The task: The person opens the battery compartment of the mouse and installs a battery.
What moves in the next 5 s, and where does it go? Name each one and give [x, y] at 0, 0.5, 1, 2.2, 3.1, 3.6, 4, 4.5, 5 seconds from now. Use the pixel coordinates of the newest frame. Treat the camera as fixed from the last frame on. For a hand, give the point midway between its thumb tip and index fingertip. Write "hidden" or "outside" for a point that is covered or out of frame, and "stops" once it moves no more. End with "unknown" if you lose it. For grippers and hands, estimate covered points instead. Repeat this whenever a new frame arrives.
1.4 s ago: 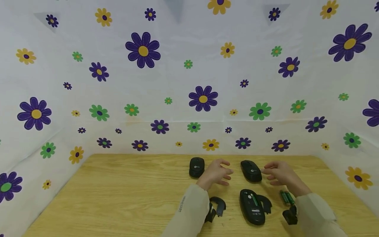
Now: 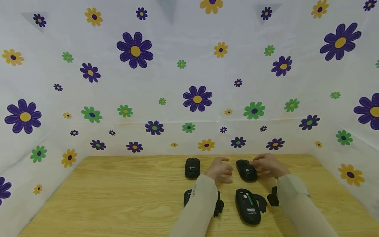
black wireless mouse: [246, 170] [244, 170] [243, 170] [241, 165] [229, 171] [221, 179] [218, 188] [213, 199] [212, 203]
left hand: [231, 162] [235, 164] [237, 163] [234, 159] [222, 163] [215, 170] [211, 179] [206, 189] [205, 193]
right hand: [251, 160] [248, 163] [247, 162] [243, 159] [233, 163] [226, 171] [222, 180] [218, 190] [217, 193]

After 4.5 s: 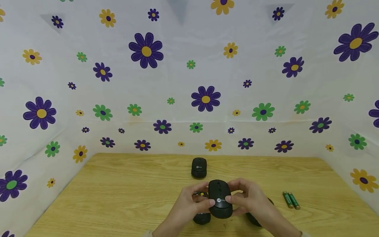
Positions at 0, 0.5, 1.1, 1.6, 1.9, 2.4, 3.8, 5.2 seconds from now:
left hand: [213, 189] [212, 193] [210, 192] [212, 192] [213, 191] [213, 194] [215, 194] [216, 197]

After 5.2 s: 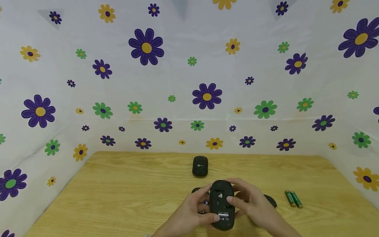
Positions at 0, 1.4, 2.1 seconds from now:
black battery cover: [228, 187] [245, 164] [260, 161]
right hand: [224, 186] [247, 163] [261, 161]

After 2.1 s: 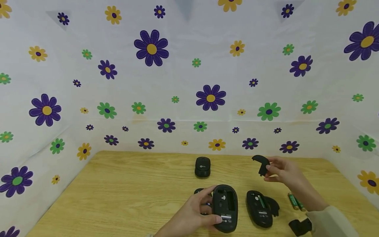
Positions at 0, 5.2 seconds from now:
black battery cover: [263, 163] [279, 174]

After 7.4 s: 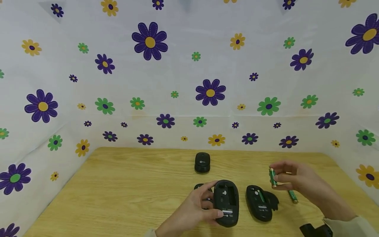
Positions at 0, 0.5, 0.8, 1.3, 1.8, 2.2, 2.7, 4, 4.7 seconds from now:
black wireless mouse: [226, 203] [227, 202] [229, 202] [232, 203] [232, 203] [233, 202] [234, 202] [231, 207] [230, 199]
green AA battery: [273, 178] [257, 181] [254, 183] [250, 184] [247, 185] [245, 185] [241, 186] [237, 198] [235, 192]
right hand: [269, 171] [254, 174] [251, 175] [247, 176] [245, 176] [243, 176] [241, 175] [236, 183] [232, 180]

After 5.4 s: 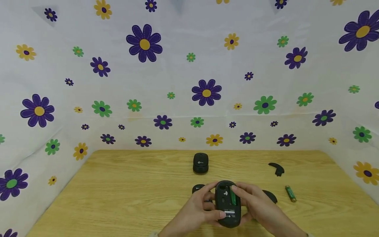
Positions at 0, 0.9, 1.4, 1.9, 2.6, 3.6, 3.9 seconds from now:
black wireless mouse: [228, 204] [229, 205] [230, 204] [230, 204] [238, 194] [244, 176] [248, 170]
green AA battery: [233, 196] [234, 199] [236, 198] [236, 198] [243, 187] [249, 170] [253, 165]
left hand: [223, 194] [224, 195] [225, 195] [224, 194] [232, 185] [239, 169] [241, 166]
right hand: [228, 183] [228, 187] [229, 188] [230, 187] [237, 179] [249, 166] [253, 161]

